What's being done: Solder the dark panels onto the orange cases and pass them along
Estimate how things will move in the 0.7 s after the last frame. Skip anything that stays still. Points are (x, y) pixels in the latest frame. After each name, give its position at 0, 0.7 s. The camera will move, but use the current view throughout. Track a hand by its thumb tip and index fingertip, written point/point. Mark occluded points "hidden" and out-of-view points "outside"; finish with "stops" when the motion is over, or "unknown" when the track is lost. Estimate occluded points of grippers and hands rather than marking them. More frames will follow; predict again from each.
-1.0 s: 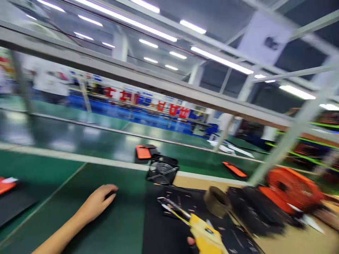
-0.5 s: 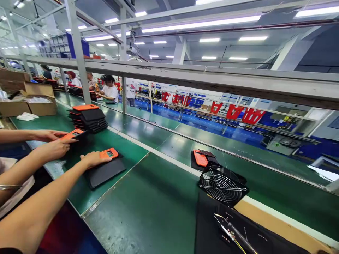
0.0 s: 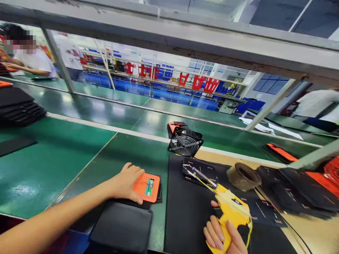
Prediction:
yellow soldering gun: (229, 203) (236, 209)
orange case with black flap: (132, 203) (144, 205)
left hand: (142, 202)/(146, 175) (157, 186)/(152, 192)
right hand: (228, 219)/(220, 207) (233, 222)/(226, 211)

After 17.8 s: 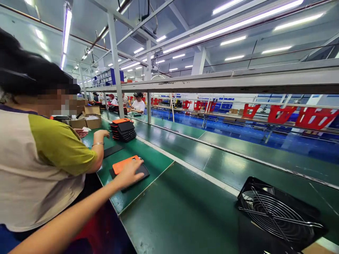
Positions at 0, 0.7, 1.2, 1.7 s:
orange case with black flap: (129, 170) (162, 202) outside outside
left hand: (142, 179)/(143, 168) (165, 201)/(162, 182) outside/(221, 247) outside

